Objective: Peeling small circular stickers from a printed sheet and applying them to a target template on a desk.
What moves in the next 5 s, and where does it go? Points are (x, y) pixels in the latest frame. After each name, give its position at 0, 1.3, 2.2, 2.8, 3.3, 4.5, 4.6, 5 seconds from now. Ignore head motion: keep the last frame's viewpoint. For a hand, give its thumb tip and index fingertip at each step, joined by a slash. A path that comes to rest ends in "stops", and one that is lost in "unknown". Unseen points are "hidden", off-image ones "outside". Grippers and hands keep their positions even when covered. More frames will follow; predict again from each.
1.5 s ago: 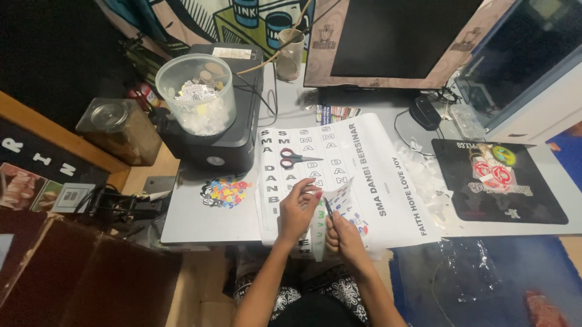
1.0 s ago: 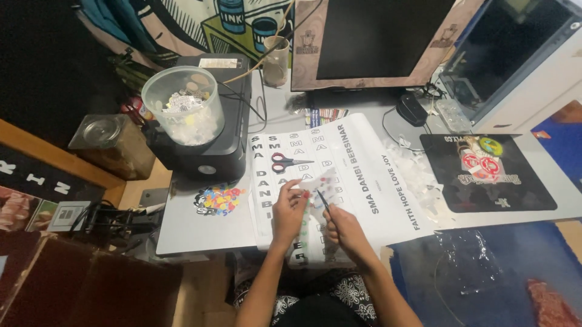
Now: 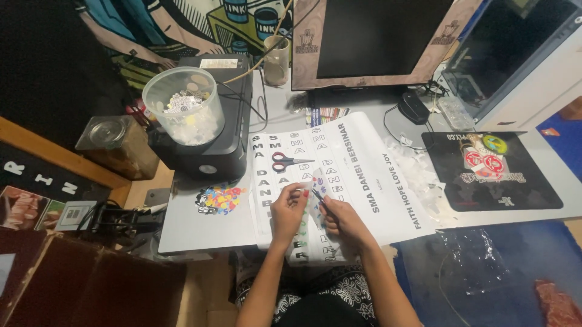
small black thread snips: (321, 201) (315, 191) (314, 189) (315, 190) (315, 192) (330, 184) (330, 185) (343, 174)
clear sticker strip with green letters: (303, 221) (306, 217) (304, 217) (306, 217) (307, 217) (307, 209) (309, 207) (317, 189)
clear sticker sheet with blue and purple numbers: (317, 192) (318, 197) (315, 200) (319, 201) (321, 199) (325, 209) stops
left hand: (306, 191)/(301, 186) (303, 193)/(299, 178) (305, 196)/(300, 179) (308, 195)/(306, 181) (310, 198)/(309, 183) (308, 192)/(299, 178) (309, 193)/(302, 179) (320, 202)/(311, 183)
right hand: (324, 198)/(323, 217) (314, 191)/(315, 205) (313, 190)/(322, 207) (313, 190)/(322, 206) (313, 192)/(323, 208) (308, 199)/(311, 195) (308, 197)/(311, 197) (318, 185)/(321, 184)

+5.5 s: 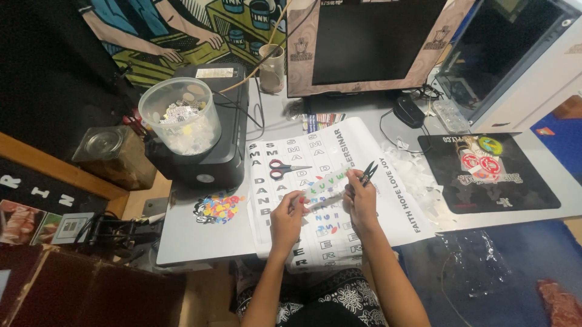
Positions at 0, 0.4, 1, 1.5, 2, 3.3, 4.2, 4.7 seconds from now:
small black thread snips: (367, 174) (366, 173) (370, 174) (369, 174) (367, 174) (322, 202) (317, 206) (317, 206)
clear sticker strip with green letters: (326, 188) (325, 187) (328, 186) (329, 186) (328, 185) (307, 184) (323, 190) (326, 190)
right hand: (349, 171)/(346, 174) (347, 172)/(346, 174) (350, 171)/(347, 175) (350, 172)/(348, 175) (347, 173)/(347, 176) (333, 185)/(313, 209) (315, 199)/(317, 219) (315, 198)/(317, 218)

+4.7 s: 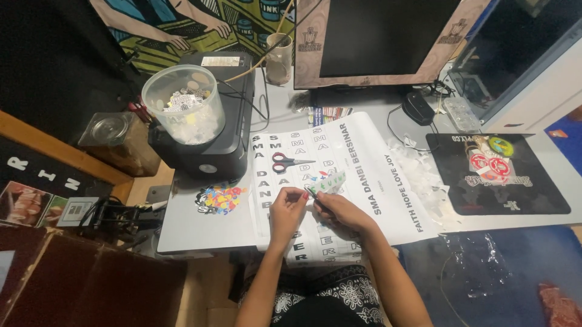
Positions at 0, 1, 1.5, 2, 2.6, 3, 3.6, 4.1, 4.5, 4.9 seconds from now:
small black thread snips: (317, 201) (315, 204) (314, 204) (314, 203) (313, 199) (317, 193) (317, 189) (315, 193) (314, 200) (315, 195)
clear sticker strip with green letters: (327, 185) (321, 185) (320, 184) (319, 181) (319, 180) (293, 175) (298, 176) (303, 180) (302, 183) (310, 179)
left hand: (308, 193)/(302, 192) (307, 200)/(309, 188) (305, 204)/(314, 189) (307, 203)/(314, 188) (308, 205)/(311, 186) (300, 188)/(292, 179) (300, 193)/(297, 182) (297, 192)/(298, 180) (296, 194)/(302, 182) (296, 194)/(303, 183)
right hand: (315, 193)/(317, 213) (314, 201)/(316, 217) (318, 203)/(313, 216) (314, 201)/(318, 219) (314, 200)/(321, 217) (318, 188)/(317, 210) (320, 184)/(317, 207) (317, 190)/(319, 210) (311, 199)/(304, 204) (315, 194)/(304, 199)

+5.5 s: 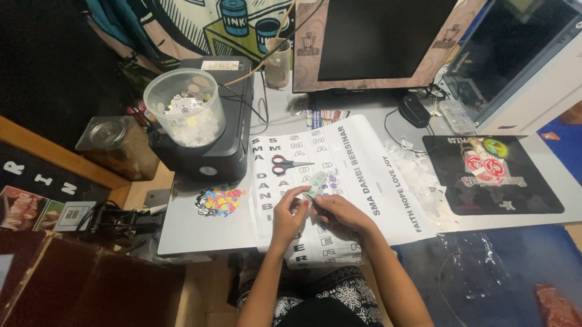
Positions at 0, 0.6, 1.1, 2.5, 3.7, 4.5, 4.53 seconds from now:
small black thread snips: (316, 203) (315, 202) (314, 206) (313, 205) (315, 204) (336, 190) (338, 189)
clear sticker strip with green letters: (317, 183) (318, 187) (320, 183) (322, 183) (309, 181) (306, 174) (306, 174)
right hand: (313, 199)/(314, 219) (314, 199)/(318, 217) (311, 204)/(316, 220) (309, 204)/(322, 219) (311, 201)/(320, 217) (340, 177)/(324, 193) (342, 176)/(325, 188)

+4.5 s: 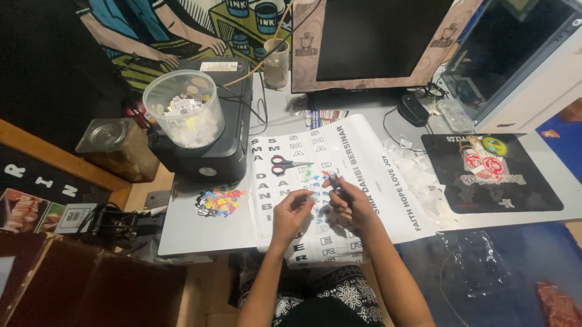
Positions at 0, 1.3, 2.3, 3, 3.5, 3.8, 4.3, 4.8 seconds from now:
small black thread snips: (338, 188) (321, 205) hidden hidden hidden hidden hidden hidden
right hand: (343, 175)/(326, 187) (313, 200)/(307, 197) (319, 200)/(314, 196) (320, 200)/(315, 198) (320, 199)/(315, 197) (318, 201)/(314, 200) stops

